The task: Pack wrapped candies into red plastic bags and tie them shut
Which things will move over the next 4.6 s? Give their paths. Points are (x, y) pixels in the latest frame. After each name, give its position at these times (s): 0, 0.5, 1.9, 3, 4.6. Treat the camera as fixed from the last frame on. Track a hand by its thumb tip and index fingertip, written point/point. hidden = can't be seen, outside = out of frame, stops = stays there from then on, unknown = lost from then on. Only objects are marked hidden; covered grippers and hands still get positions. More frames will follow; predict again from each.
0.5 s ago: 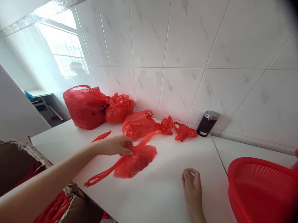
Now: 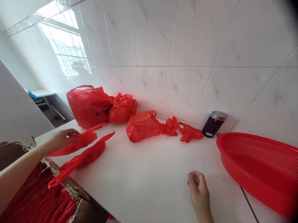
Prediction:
red plastic bag of candies: (74, 144) (83, 143) hidden hidden hidden
red plastic bag: (190, 133) (190, 133) (204, 172) (185, 169) hidden
handful of red and orange wrapped candies: hidden hidden outside outside (249, 181)
left hand: (80, 132)/(78, 135) (136, 137)/(136, 136) (171, 158)/(170, 156) (155, 162)/(155, 151) unknown
right hand: (189, 174)/(191, 176) (189, 175)/(188, 177) (258, 195)/(250, 185) (223, 199)/(225, 191) (257, 178)/(257, 172)

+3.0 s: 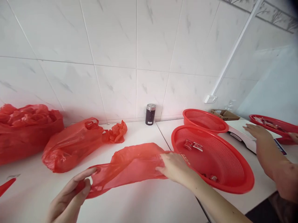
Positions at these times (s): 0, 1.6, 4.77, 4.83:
red plastic bag: (133, 166) hidden hidden (141, 184)
handful of red and orange wrapped candies: (190, 145) (173, 145) (160, 175) (160, 175)
handful of dark wrapped candies: (210, 177) (210, 177) (158, 152) (149, 170)
right hand: (160, 169)/(160, 162) (174, 141)/(174, 137) (163, 152)/(160, 150) (155, 159)/(152, 157)

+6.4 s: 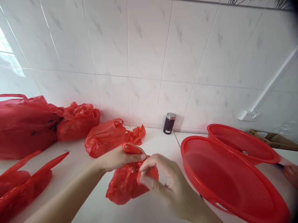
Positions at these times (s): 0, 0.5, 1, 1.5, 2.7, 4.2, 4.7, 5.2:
red plastic bag: (129, 182) (142, 186) (138, 180) (138, 177) (144, 169) outside hidden hidden
left hand: (147, 156)/(144, 167) (139, 156)/(148, 151) (115, 173)/(118, 178) (131, 162)/(133, 166) (131, 156)/(133, 160) outside (40, 141)/(38, 141) (144, 140)/(142, 137)
right hand: (145, 172)/(143, 170) (147, 154)/(143, 157) (167, 152)/(168, 160) (148, 162)/(148, 167) (161, 153)/(159, 157) (156, 157)/(157, 156) stops

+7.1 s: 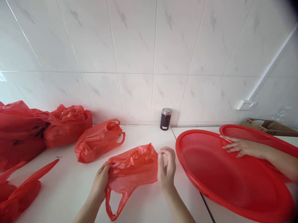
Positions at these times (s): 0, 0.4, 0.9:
red plastic bag: (132, 168) (139, 181) (141, 152)
left hand: (113, 163)/(115, 163) (122, 171)/(124, 167) (119, 177)/(122, 174)
right hand: (158, 158)/(156, 157) (153, 163)/(147, 160) (171, 154)/(161, 143)

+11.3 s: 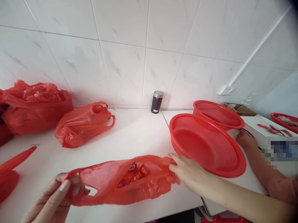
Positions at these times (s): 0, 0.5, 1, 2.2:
red plastic bag: (128, 182) (122, 168) (133, 150) (137, 158)
right hand: (181, 183)/(170, 178) (199, 113)/(183, 118) (156, 108)/(145, 107) (150, 116)/(148, 117)

